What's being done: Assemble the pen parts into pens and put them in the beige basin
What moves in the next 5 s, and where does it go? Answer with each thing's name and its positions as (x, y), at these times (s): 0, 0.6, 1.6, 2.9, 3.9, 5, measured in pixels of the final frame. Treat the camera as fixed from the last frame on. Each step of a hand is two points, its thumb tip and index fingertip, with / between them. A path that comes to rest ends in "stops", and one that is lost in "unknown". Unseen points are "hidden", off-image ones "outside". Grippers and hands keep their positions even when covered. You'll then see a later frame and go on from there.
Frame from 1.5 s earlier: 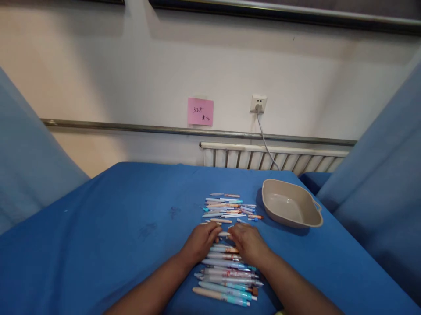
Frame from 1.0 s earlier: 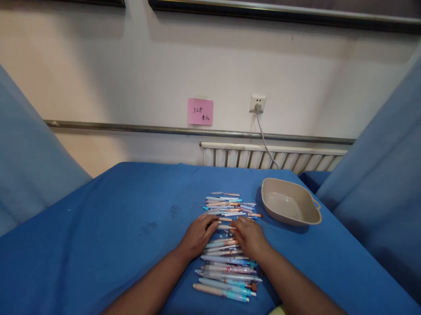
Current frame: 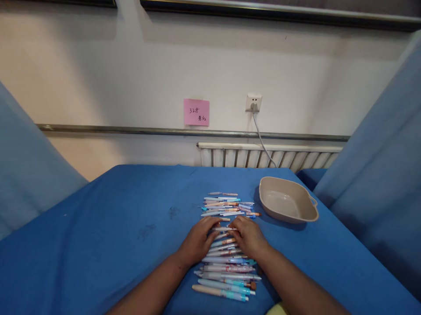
white patterned pen: (222, 236) (222, 236) (225, 239) (223, 231) (225, 223) hidden
left hand: (220, 232)/(223, 219) (212, 222)/(213, 220) (216, 238)/(220, 232) (212, 225)/(216, 216) (214, 229)/(215, 221) (211, 227)/(214, 223)
right hand: (230, 231)/(230, 231) (239, 224)/(235, 218) (234, 240)/(230, 236) (231, 233)/(229, 233) (239, 225)/(236, 225) (228, 245)/(222, 240)

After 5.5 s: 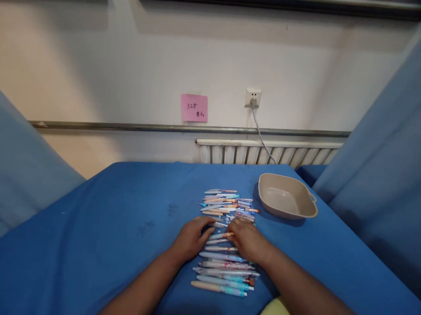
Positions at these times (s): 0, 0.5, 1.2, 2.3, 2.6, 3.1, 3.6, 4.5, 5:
pale blue and orange pen: (221, 235) (221, 231) (221, 228) (223, 223) (222, 225) hidden hidden hidden hidden
white pen with printed barrel: (218, 242) (218, 242) (218, 242) (218, 242) (218, 242) (220, 244) (221, 233) (220, 228) (219, 228)
left hand: (213, 229)/(218, 224) (219, 232)/(221, 231) (215, 229)/(218, 214) (213, 227)/(216, 223) (211, 224)/(214, 220) (214, 238)/(218, 232) (219, 235)/(220, 234) (218, 232)/(219, 212) (219, 232)/(221, 218)
right hand: (229, 236)/(228, 236) (229, 233)/(230, 239) (231, 229)/(230, 233) (239, 218)/(238, 222) (244, 216)/(242, 216) (227, 249)/(227, 245) (231, 237)/(226, 236) (231, 231)/(228, 231) (232, 230)/(228, 229)

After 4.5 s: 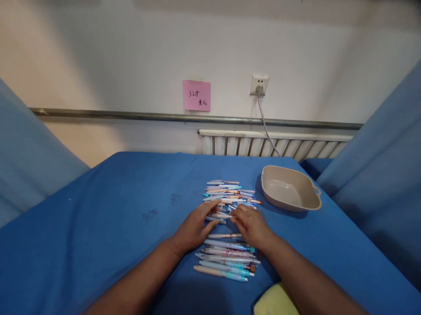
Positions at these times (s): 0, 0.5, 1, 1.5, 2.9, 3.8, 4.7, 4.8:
left hand: (219, 221)/(221, 202) (220, 221)/(222, 207) (220, 217)/(220, 221) (220, 220)/(221, 203) (220, 223)/(223, 212) (214, 224)/(218, 214) (218, 237)/(219, 231) (219, 234)/(221, 230)
right hand: (232, 220)/(229, 220) (233, 219)/(229, 218) (232, 220)/(229, 218) (232, 220)/(229, 218) (241, 215)/(237, 207) (239, 218)/(238, 212) (232, 234)/(229, 232) (231, 232)/(228, 231)

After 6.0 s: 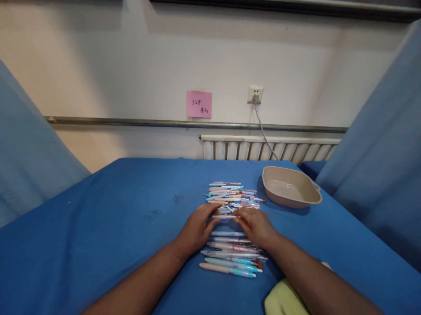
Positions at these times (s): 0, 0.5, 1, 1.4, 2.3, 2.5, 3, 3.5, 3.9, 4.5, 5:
white pen with reddish print: (226, 217) (227, 215) (228, 209) hidden hidden hidden hidden hidden hidden hidden hidden
light blue pen: (228, 234) (228, 234) (228, 234) (228, 234) (226, 226) (225, 223) (224, 222) (228, 220) (228, 216) (229, 221) (228, 224)
left hand: (220, 219)/(221, 203) (218, 215)/(222, 208) (212, 210)/(213, 204) (218, 216)/(220, 209) (220, 231)/(224, 222) (220, 225)/(223, 224) (224, 224)/(224, 213) (220, 223)/(226, 212) (216, 221)/(221, 217) (216, 221)/(221, 218) (218, 225)/(223, 215)
right hand: (236, 219)/(232, 219) (234, 218)/(231, 219) (243, 210)/(241, 211) (236, 220)/(231, 218) (238, 229)/(231, 225) (235, 227)/(230, 228) (236, 223)/(232, 225) (237, 222)/(232, 223) (239, 218)/(235, 218) (242, 222)/(240, 223) (242, 222)/(241, 216)

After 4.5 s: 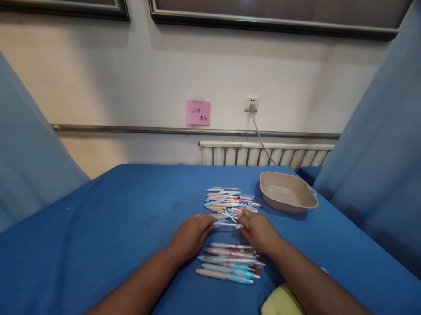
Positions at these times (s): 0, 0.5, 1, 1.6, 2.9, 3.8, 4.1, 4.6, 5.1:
translucent white pen: (230, 246) (230, 246) (225, 242) (224, 232) (225, 228) hidden hidden hidden hidden
clear pen with pink print: (228, 251) (228, 251) (228, 251) (228, 251) (228, 251) (228, 251) (226, 249) (224, 234) (223, 234)
left hand: (214, 226)/(218, 224) (216, 230)/(221, 220) (216, 229)/(221, 221) (222, 239)/(224, 232) (216, 230)/(219, 229) (213, 234)/(216, 225) (214, 233)/(217, 230) (221, 235)/(221, 237) (219, 231)/(222, 214)
right hand: (240, 228)/(238, 228) (240, 228)/(239, 221) (235, 243)/(231, 241) (234, 235)/(229, 234) (238, 229)/(235, 232) (236, 248)/(233, 240) (236, 249)/(232, 246) (232, 238)/(230, 241) (233, 237)/(229, 236)

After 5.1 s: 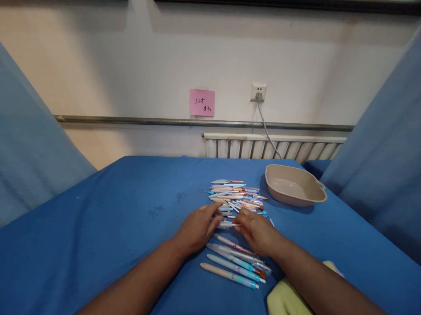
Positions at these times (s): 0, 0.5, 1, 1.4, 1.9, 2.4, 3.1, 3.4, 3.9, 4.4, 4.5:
clear pen with pink print: (228, 225) (229, 224) (231, 222) (234, 226) (238, 231) stops
clear pen with pink print: (232, 244) (232, 244) (232, 244) (232, 244) (232, 244) (229, 234) (224, 224) (225, 221) (226, 221) (226, 215) (226, 215)
left hand: (224, 222)/(226, 206) (227, 226)/(229, 207) (214, 214)/(218, 209) (223, 225)/(227, 218) (215, 222)/(220, 211) (220, 230)/(224, 225) (226, 229)/(228, 214) (224, 227)/(227, 206) (216, 216)/(223, 208) (209, 206)/(213, 199) (206, 204)/(210, 198)
right hand: (237, 228)/(233, 227) (237, 228)/(234, 228) (246, 221)/(243, 222) (243, 234)/(235, 227) (241, 237)/(238, 229) (241, 238)/(234, 235) (237, 227)/(232, 228) (238, 225)/(233, 225) (239, 223)/(234, 225) (246, 221)/(245, 224) (248, 222)/(246, 225)

